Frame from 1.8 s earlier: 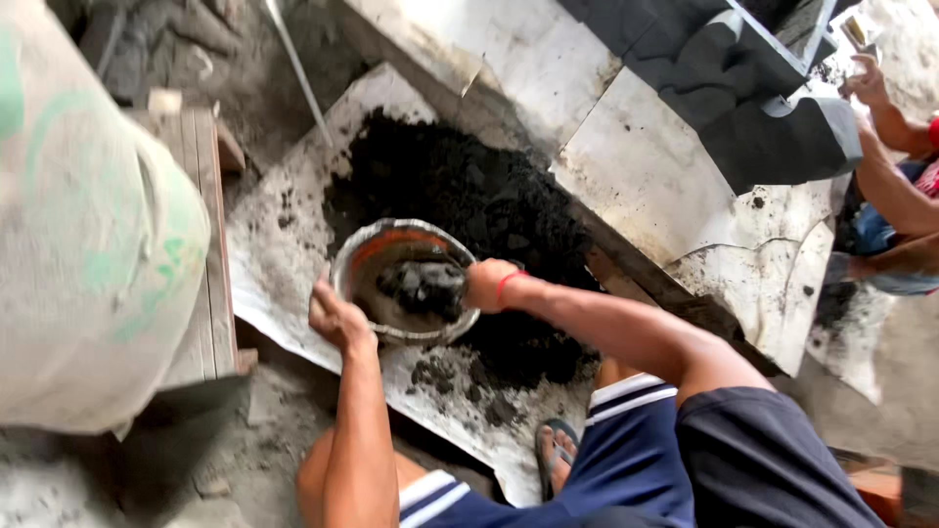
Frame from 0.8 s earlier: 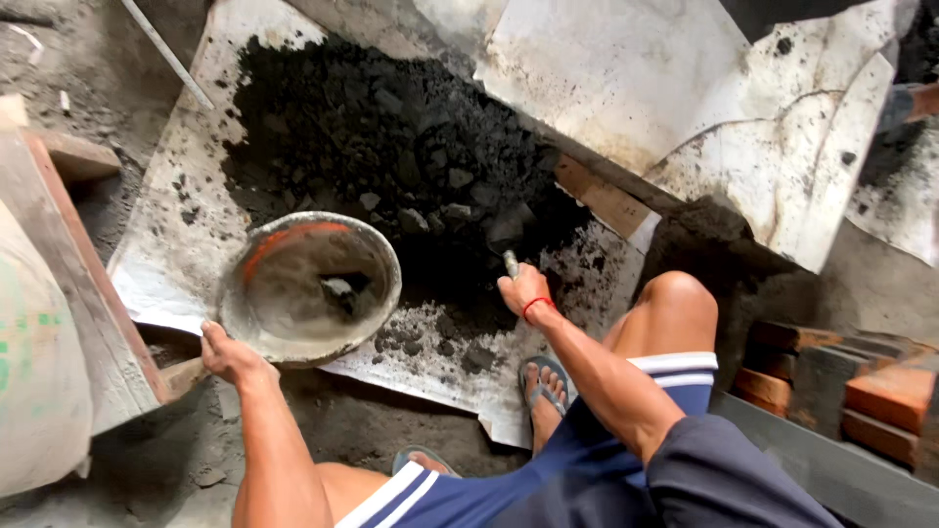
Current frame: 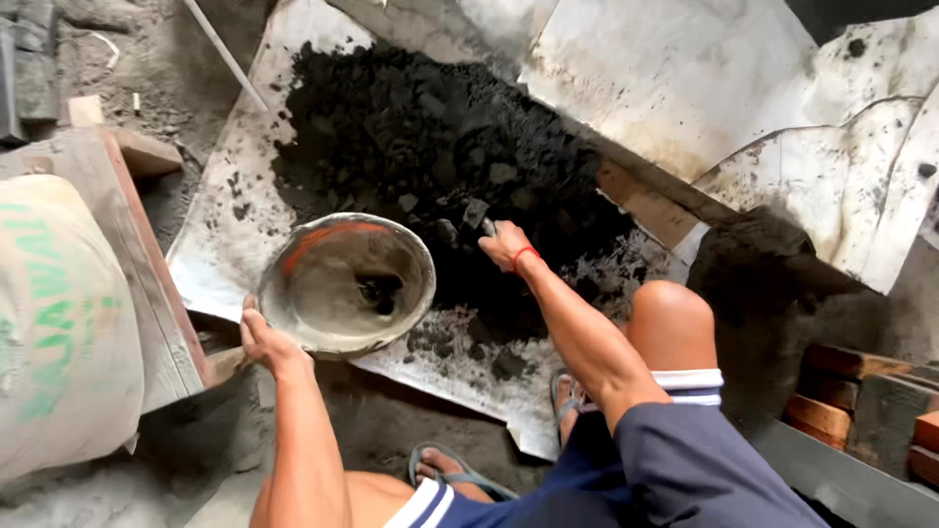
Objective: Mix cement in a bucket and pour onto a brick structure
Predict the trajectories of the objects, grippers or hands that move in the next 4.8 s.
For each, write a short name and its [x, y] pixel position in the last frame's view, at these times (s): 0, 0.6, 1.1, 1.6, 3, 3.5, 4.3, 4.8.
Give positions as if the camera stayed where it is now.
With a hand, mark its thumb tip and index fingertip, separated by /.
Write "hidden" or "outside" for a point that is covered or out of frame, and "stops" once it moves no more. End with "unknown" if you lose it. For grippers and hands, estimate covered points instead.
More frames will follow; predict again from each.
trowel with yellow-tipped handle: [481, 219] [457, 189] [399, 247] [494, 179] [482, 196] [433, 222] [384, 269] [586, 213]
cement-coated orange bucket: [346, 286] [346, 265] [345, 261] [342, 266] [341, 271] [336, 268] [339, 262] [333, 270]
left hand: [249, 312]/[255, 300] [246, 294]/[245, 279] [240, 285]/[243, 268] [235, 294]/[240, 277] [240, 300]/[250, 287] [233, 289]/[246, 272] [240, 282]/[250, 266] [235, 294]/[244, 277]
right hand: [482, 244]/[486, 244] [496, 242]/[501, 242] [433, 272]/[443, 261] [528, 255]/[533, 240] [508, 252]/[515, 250] [481, 263]/[487, 257] [431, 295]/[428, 289] [572, 269]/[580, 265]

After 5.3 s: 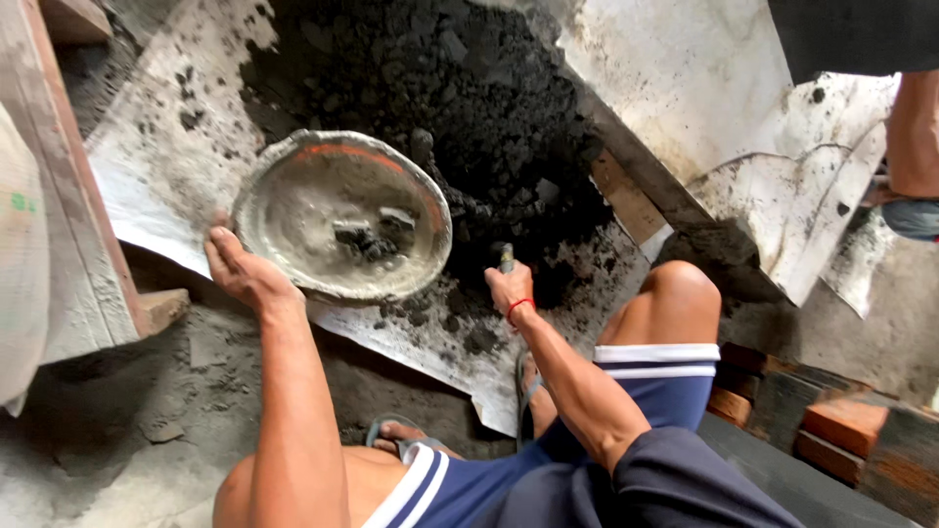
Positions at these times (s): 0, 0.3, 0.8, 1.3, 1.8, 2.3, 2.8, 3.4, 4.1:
trowel with yellow-tipped handle: [502, 242] [454, 219] [471, 174] [434, 190] [469, 114] [548, 54] [590, 164] [472, 198] [496, 173]
left hand: [216, 228]/[223, 210] [223, 233]/[233, 216] [223, 232]/[234, 216] [220, 231]/[233, 210] [222, 225]/[234, 207] [226, 232]/[235, 216] [222, 235]/[232, 218] stops
right hand: [490, 274]/[494, 272] [445, 255]/[449, 258] [483, 239]/[485, 238] [478, 249]/[483, 247] [508, 201]/[509, 172] [557, 125]/[568, 111] [574, 218]/[582, 214] [477, 229]/[479, 230] [512, 234]/[514, 231]

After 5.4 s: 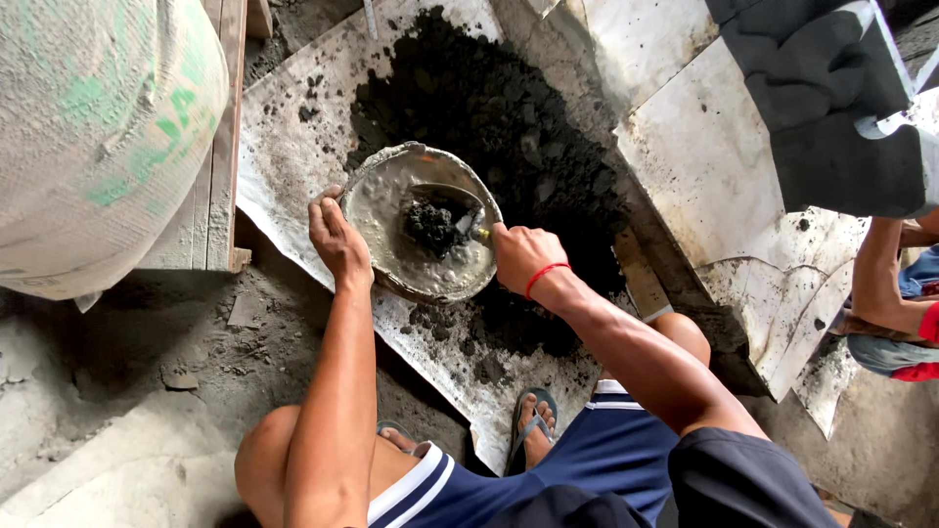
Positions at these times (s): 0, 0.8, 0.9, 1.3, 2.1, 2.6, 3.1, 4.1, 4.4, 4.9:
trowel with yellow-tipped handle: [461, 214] [467, 194] [459, 199] [472, 213] [470, 218] [467, 234] [462, 246] [446, 186] [453, 200] [463, 240]
cement-coated orange bucket: [420, 223] [438, 231] [447, 232] [429, 237] [420, 227] [426, 227] [422, 225] [422, 231] [423, 228] [425, 219]
left hand: [328, 202]/[340, 193] [362, 217]/[364, 208] [370, 219]/[373, 206] [353, 219]/[361, 204] [330, 213]/[342, 213] [327, 211]/[350, 215] [325, 206]/[343, 207] [324, 209]/[354, 223] [330, 209]/[358, 222] [330, 204]/[352, 222]
right hand: [503, 258]/[504, 248] [465, 202]/[465, 202] [446, 191]/[453, 190] [464, 187]/[471, 204] [475, 215]/[475, 236] [483, 236]/[485, 258] [492, 248]/[497, 266] [443, 163]/[450, 186] [457, 188]/[465, 206] [476, 237]/[487, 255]

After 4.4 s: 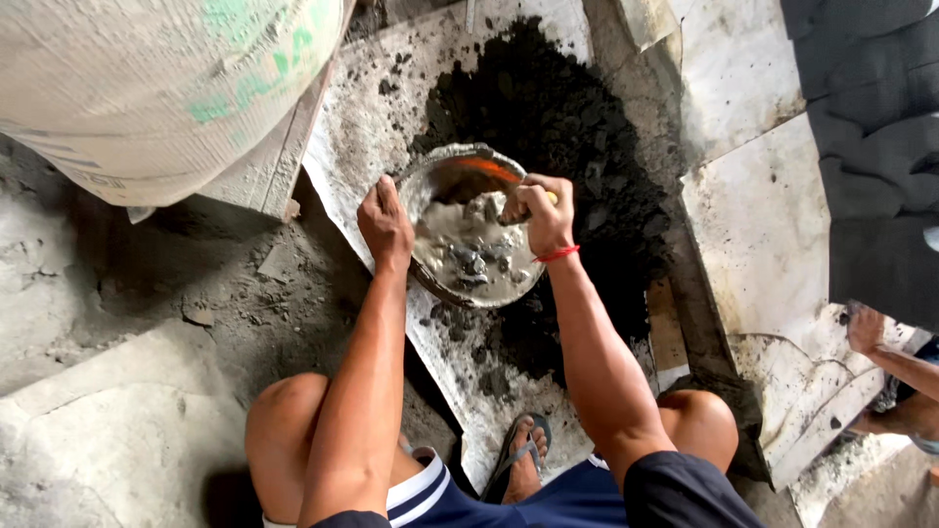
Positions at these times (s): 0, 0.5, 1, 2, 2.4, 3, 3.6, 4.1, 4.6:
trowel with yellow-tipped handle: [511, 205] [515, 247] [528, 256] [498, 183] [518, 220] [513, 255] [504, 242] [512, 223] [514, 171]
right hand: [518, 194]/[521, 214] [528, 247]/[534, 268] [554, 272]/[555, 292] [506, 167]/[503, 191] [524, 198]/[525, 218] [534, 242]/[535, 268] [510, 236]/[515, 256] [500, 207]/[505, 224] [524, 184]/[525, 207]

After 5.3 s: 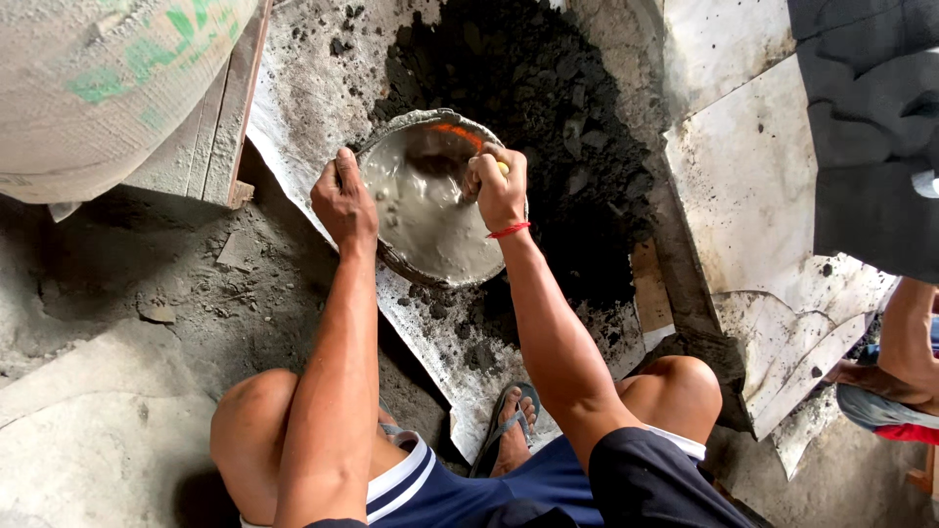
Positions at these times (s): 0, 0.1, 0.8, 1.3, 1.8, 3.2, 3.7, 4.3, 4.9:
trowel with yellow-tipped handle: [472, 176] [471, 186] [469, 219] [484, 235] [480, 137] [492, 227] [459, 226] [476, 156] [474, 193]
right hand: [473, 162]/[477, 183] [474, 169]/[477, 190] [494, 221]/[499, 243] [509, 253]/[507, 267] [491, 154]/[478, 169] [531, 215]/[535, 238] [468, 205]/[470, 224] [487, 193]/[497, 213] [481, 167]/[480, 188]

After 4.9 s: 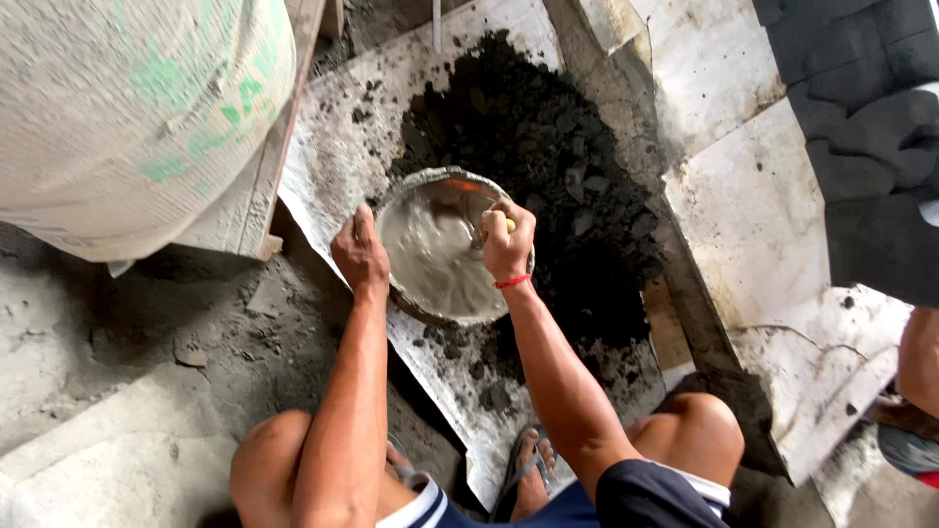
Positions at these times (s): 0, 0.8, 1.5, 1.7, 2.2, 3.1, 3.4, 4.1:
trowel with yellow-tipped handle: [481, 236] [483, 271] [491, 204] [466, 193] [485, 239] [465, 279] [474, 283] [470, 242]
right hand: [486, 213]/[486, 231] [517, 248]/[519, 267] [510, 247]/[510, 254] [471, 191]/[472, 210] [494, 220]/[493, 239] [494, 276]/[498, 294] [496, 279]/[503, 298] [471, 237]/[475, 253]

